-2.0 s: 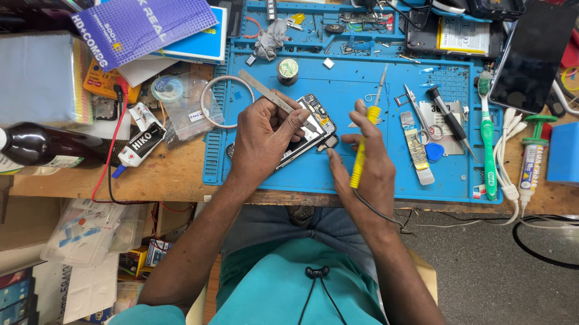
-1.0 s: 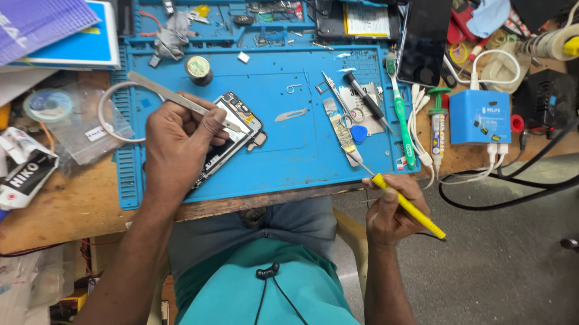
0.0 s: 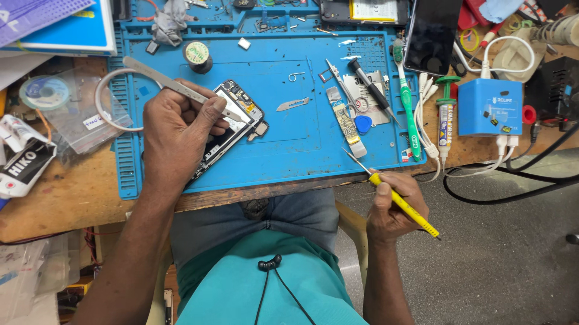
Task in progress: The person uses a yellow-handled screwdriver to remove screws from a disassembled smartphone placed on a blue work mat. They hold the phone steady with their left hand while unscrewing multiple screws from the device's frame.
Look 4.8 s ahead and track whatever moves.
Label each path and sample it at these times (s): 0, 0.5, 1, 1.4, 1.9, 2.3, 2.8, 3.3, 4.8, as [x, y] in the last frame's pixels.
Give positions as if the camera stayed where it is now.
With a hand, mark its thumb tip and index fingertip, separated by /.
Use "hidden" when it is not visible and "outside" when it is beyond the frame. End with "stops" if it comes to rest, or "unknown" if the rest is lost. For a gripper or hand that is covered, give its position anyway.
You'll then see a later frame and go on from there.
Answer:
yellow-handled soldering iron: [392, 194] [376, 206] [357, 206] [348, 205] [334, 201] [333, 199] [332, 198] [330, 199] [317, 199]
metal tweezers: [184, 90] [161, 102] [161, 99] [160, 100] [158, 101] [152, 100] [150, 99] [157, 100] [151, 105]
left hand: [221, 99]/[217, 101] [202, 112]/[200, 114] [199, 110]/[198, 111] [198, 111]/[196, 112] [194, 109]/[193, 110] [189, 108]/[190, 110] [186, 106]/[187, 108] [193, 109]/[192, 110] [187, 111]/[188, 113]
right hand: [383, 183]/[385, 177] [368, 196]/[370, 188] [345, 198]/[350, 189] [335, 194]/[339, 186] [321, 190]/[326, 182] [320, 189]/[325, 182] [319, 188]/[324, 181] [317, 187]/[320, 180] [302, 187]/[303, 180]

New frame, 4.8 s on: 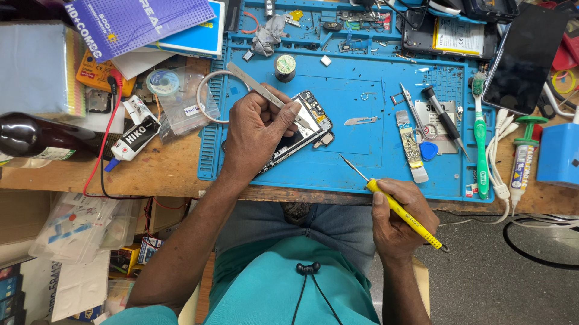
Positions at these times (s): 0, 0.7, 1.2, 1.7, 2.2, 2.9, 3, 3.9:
yellow-handled soldering iron: [393, 204] [392, 204] [393, 206] [392, 206] [382, 197] [370, 186] stops
right hand: [379, 190]/[382, 183] [378, 190]/[382, 183] [379, 191]/[383, 185] [378, 191]/[383, 185] [366, 186]/[373, 176] [353, 177]/[360, 165] stops

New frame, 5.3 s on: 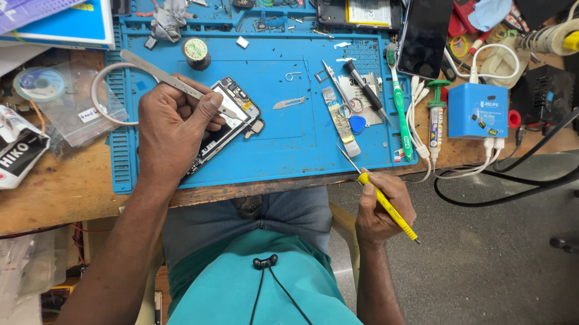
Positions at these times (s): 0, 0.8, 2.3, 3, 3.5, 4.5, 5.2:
yellow-handled soldering iron: [378, 194] [329, 178] [300, 162] [299, 162] [308, 162] [273, 155] [304, 167]
right hand: [370, 184]/[374, 179] [316, 167]/[318, 160] [285, 153]/[287, 146] [285, 154]/[287, 146] [293, 152]/[296, 146] [259, 161]/[258, 136] [297, 166]/[300, 146]

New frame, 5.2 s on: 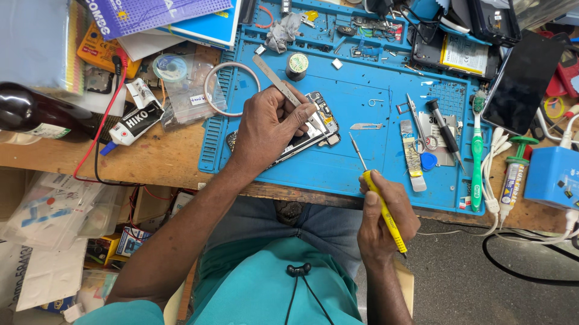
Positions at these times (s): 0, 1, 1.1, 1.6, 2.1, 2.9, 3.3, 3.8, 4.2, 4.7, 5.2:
yellow-handled soldering iron: [377, 194] [387, 183] stops
right hand: [371, 192]/[377, 173] [369, 182]/[378, 165] stops

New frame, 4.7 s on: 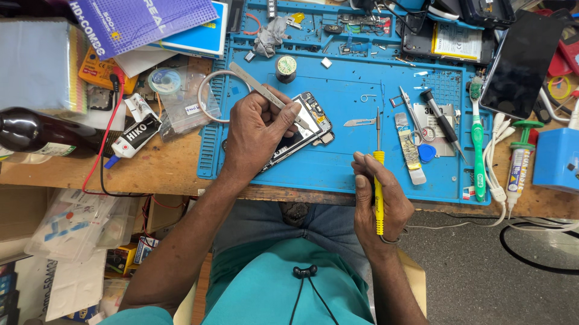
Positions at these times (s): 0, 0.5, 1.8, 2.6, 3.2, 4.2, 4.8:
yellow-handled soldering iron: [378, 175] [378, 175] [358, 192] [357, 189] [359, 189] [379, 174] [335, 132]
metal tweezers: [271, 97] [272, 96] [276, 97] [276, 98] [276, 97] [266, 97] [232, 102]
left hand: [296, 106]/[293, 109] [299, 106]/[295, 108] [304, 109]/[299, 109] [305, 109]/[299, 109] [305, 109]/[300, 109] [297, 106]/[292, 108] [263, 112]/[259, 113]
right hand: [358, 176]/[367, 158] [359, 174]/[368, 156] [345, 183]/[352, 173] [342, 180]/[349, 168] [345, 179]/[353, 169] [360, 171]/[367, 152] [313, 146]/[325, 118]

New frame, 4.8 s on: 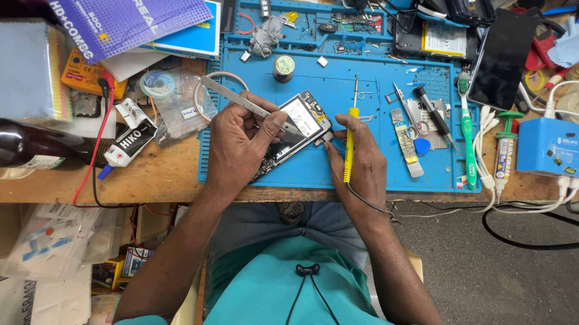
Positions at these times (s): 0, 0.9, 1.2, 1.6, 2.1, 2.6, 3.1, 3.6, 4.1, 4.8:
yellow-handled soldering iron: [351, 132] [386, 149] [387, 150] [385, 149] [385, 157] [388, 161] [380, 182] stops
metal tweezers: [252, 107] [284, 92] [286, 94] [285, 93] [288, 93] [288, 92] [288, 91] [287, 91] [283, 94] [283, 94]
left hand: [283, 115]/[278, 116] [315, 106]/[307, 107] [315, 105]/[310, 106] [315, 105]/[310, 105] [317, 105]/[310, 106] [318, 106]/[311, 107] [316, 104]/[311, 105] [316, 103]/[312, 105] [311, 102]/[306, 105] [311, 103]/[306, 105]
right hand: [328, 146]/[341, 118] [361, 156]/[375, 135] [363, 156]/[377, 135] [362, 156]/[375, 134] [369, 157]/[373, 140] [372, 162]/[377, 144] [369, 174]/[375, 164] stops

